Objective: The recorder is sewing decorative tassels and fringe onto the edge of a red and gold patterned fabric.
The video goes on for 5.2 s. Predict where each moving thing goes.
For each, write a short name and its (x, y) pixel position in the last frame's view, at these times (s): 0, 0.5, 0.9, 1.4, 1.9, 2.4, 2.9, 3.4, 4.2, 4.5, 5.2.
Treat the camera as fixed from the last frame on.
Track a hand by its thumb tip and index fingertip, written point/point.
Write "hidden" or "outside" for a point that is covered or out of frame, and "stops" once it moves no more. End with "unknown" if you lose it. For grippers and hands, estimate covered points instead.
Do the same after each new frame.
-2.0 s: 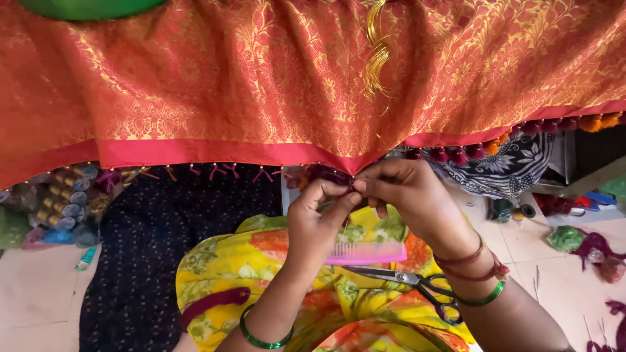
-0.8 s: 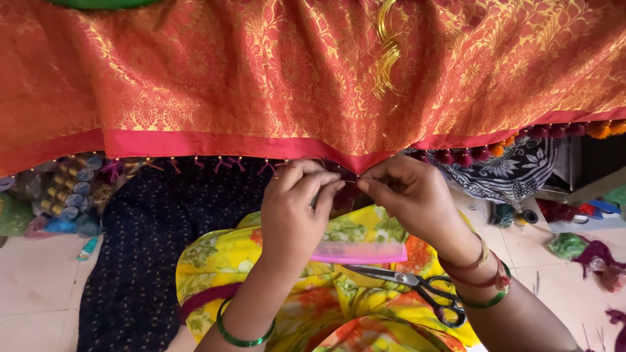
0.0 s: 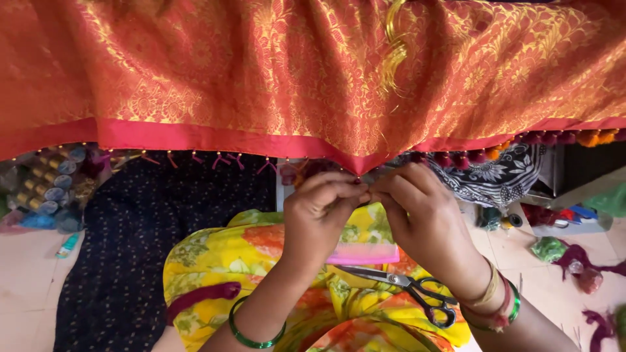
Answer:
red and gold patterned fabric: (321, 78) (322, 78) (318, 81) (326, 80) (331, 81) (330, 77) (329, 76) (327, 80) (323, 76) (321, 77) (332, 71)
maroon tassel thread bundle: (355, 204) (353, 202) (352, 200) (367, 206) (359, 193) (356, 193) (349, 206) (357, 195) (366, 213) (345, 188) (376, 177)
left hand: (357, 194)/(360, 188) (354, 192)/(352, 189) (343, 193)/(346, 185) (353, 207)/(359, 202) (374, 217)/(365, 209) (343, 187)/(339, 182) (342, 177)/(339, 181) (347, 186)/(342, 189) (346, 187)/(347, 188) (343, 192)/(337, 190) (368, 191)/(361, 186)
right hand: (383, 195)/(379, 190) (364, 189)/(362, 172) (361, 191)/(354, 179) (379, 179)/(375, 176) (370, 201)/(368, 195) (379, 192)/(378, 183) (388, 195)/(364, 185) (385, 188)/(378, 180) (361, 188)/(360, 168) (360, 198)/(354, 177) (383, 192)/(382, 181)

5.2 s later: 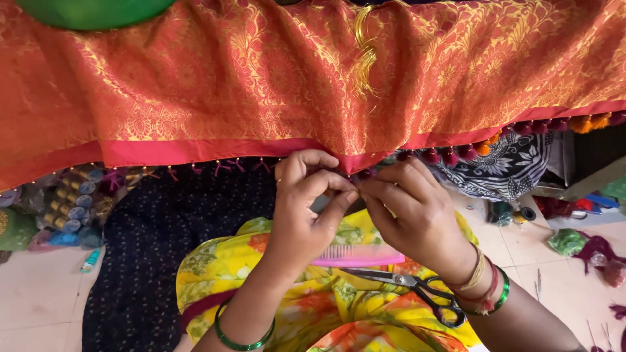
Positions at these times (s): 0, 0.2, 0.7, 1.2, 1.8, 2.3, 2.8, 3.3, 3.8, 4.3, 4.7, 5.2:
black-handled scissors: (412, 283) (412, 283) (412, 283) (412, 283) (412, 283) (410, 284) (416, 264) (424, 240) (415, 220) (462, 203) (422, 186) (381, 174)
red and gold patterned fabric: (308, 82) (308, 81) (306, 80) (300, 80) (304, 82) (297, 74) stops
maroon tassel thread bundle: (360, 180) (361, 180) (351, 198) (345, 206) (354, 195) (344, 186) (342, 186) (336, 189) (335, 188) (329, 185) stops
short gold thread piece: hidden (365, 189) (356, 188) (346, 187) (348, 181) (337, 171) (332, 162) (334, 167) (331, 167) hidden hidden hidden
left hand: (354, 194)/(346, 189) (353, 194)/(347, 190) (351, 195)/(345, 189) (325, 184)/(323, 185) (344, 198)/(342, 196) (333, 182)/(327, 182) (328, 166)/(323, 168) (325, 175)/(323, 178) (323, 174)/(320, 177) (343, 149)/(350, 149) (334, 163)/(342, 164) (329, 165)/(337, 162)
right hand: (368, 194)/(364, 184) (386, 181)/(385, 169) (363, 201)/(361, 180) (376, 187)/(375, 191) (361, 207)/(355, 204) (426, 303)/(414, 285) unknown

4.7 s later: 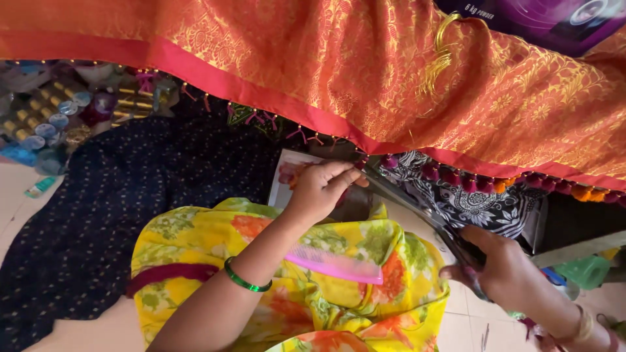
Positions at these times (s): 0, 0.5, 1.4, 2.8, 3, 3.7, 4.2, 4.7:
black-handled scissors: (435, 221) (405, 197) (379, 320) stops
maroon tassel thread bundle: (344, 194) (342, 194) (335, 200) (376, 227) (428, 207) (311, 208) hidden hidden
left hand: (357, 173)/(362, 178) (350, 174)/(358, 175) (336, 169)/(346, 176) (372, 237)/(364, 232) (329, 223)/(338, 222) (286, 210)/(288, 206) (273, 219)/(274, 216) (280, 217)/(279, 216)
right hand: (437, 271)/(459, 245) (408, 246)/(434, 217) (413, 325)/(399, 304) (418, 223)/(423, 221) (485, 225)/(487, 226) (367, 255)/(366, 241) (385, 184)/(400, 174) (378, 190)/(388, 173)

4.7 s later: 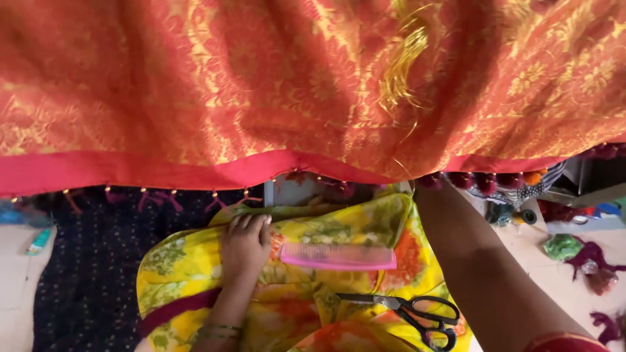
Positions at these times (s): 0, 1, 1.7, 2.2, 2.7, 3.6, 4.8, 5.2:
left hand: (266, 222)/(265, 220) (277, 220)/(277, 217) (326, 211)/(325, 201) (326, 207)/(325, 204) (327, 207)/(328, 205) (322, 210)/(324, 208) (317, 211)/(314, 216) (318, 210)/(319, 208)
right hand: (378, 155)/(385, 134) (355, 195)/(351, 182) (396, 168)/(404, 148) (400, 147)/(392, 133) (417, 143)/(397, 133) (426, 151)/(406, 137) (446, 210)/(448, 200) (419, 172)/(423, 163)

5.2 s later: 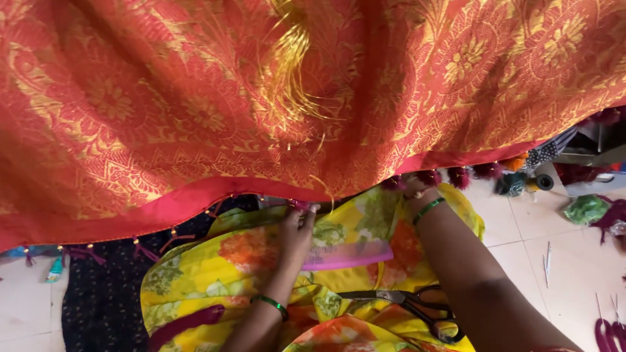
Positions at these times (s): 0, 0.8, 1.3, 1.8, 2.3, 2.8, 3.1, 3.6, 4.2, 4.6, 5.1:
red and gold patterned fabric: (274, 98) (274, 98) (274, 98) (274, 98) (235, 84) (240, 77) (239, 71) (235, 89) (235, 89) (244, 84) (243, 97)
maroon tassel thread bundle: hidden hidden hidden (451, 252) (552, 177) outside (554, 213) (480, 232) (385, 255) (387, 259) (380, 262)
sewing needle: hidden (330, 216) (340, 249) (513, 219) outside outside (579, 191) (375, 221) (397, 229) (367, 225) (345, 222)
left hand: (315, 209)/(317, 206) (335, 225)/(339, 210) (346, 261)/(341, 257) (335, 255)/(332, 250) (250, 200)/(259, 188) (298, 161)/(309, 174) (328, 166)/(344, 172) (375, 251)/(375, 231) (336, 240)/(327, 214) (321, 183)/(325, 176) (324, 205)/(325, 201)
right hand: (419, 156)/(422, 146) (355, 220)/(351, 217) (348, 262)/(344, 253) (557, 203)/(551, 204) outside outside (606, 178)/(600, 178) (386, 240)/(384, 233) (434, 218)/(430, 215) (390, 235)/(378, 230) (377, 237)/(358, 228)

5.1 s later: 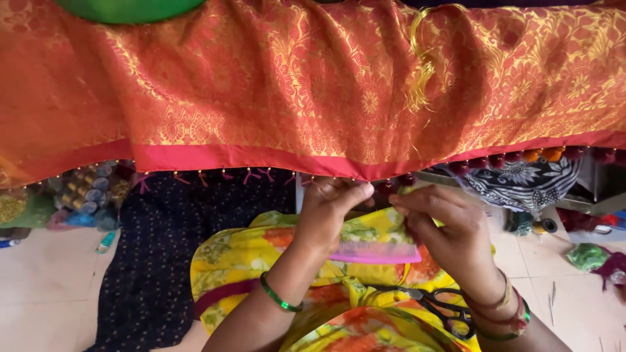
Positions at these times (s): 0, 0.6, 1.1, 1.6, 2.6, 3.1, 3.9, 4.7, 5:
red and gold patterned fabric: (335, 93) (340, 99) (338, 102) (339, 101) (330, 103) (327, 101) (322, 105) stops
sewing needle: (387, 198) (381, 199) (380, 200) (379, 200) (376, 202) (376, 204) (373, 205) hidden hidden
left hand: (366, 189)/(367, 187) (374, 212)/(370, 207) (373, 214)/(370, 208) (373, 213)/(370, 209) (370, 215)/(368, 213) (369, 217)/(369, 213) (368, 218)/(367, 217) (365, 217)/(364, 215) (367, 217)/(364, 209)
right hand: (411, 213)/(399, 202) (410, 203)/(397, 192) (406, 202)/(396, 193) (405, 202)/(395, 195) (401, 201)/(390, 194) (399, 204)/(388, 198) (397, 203)/(387, 197) (382, 219)/(373, 209) (410, 202)/(402, 201)

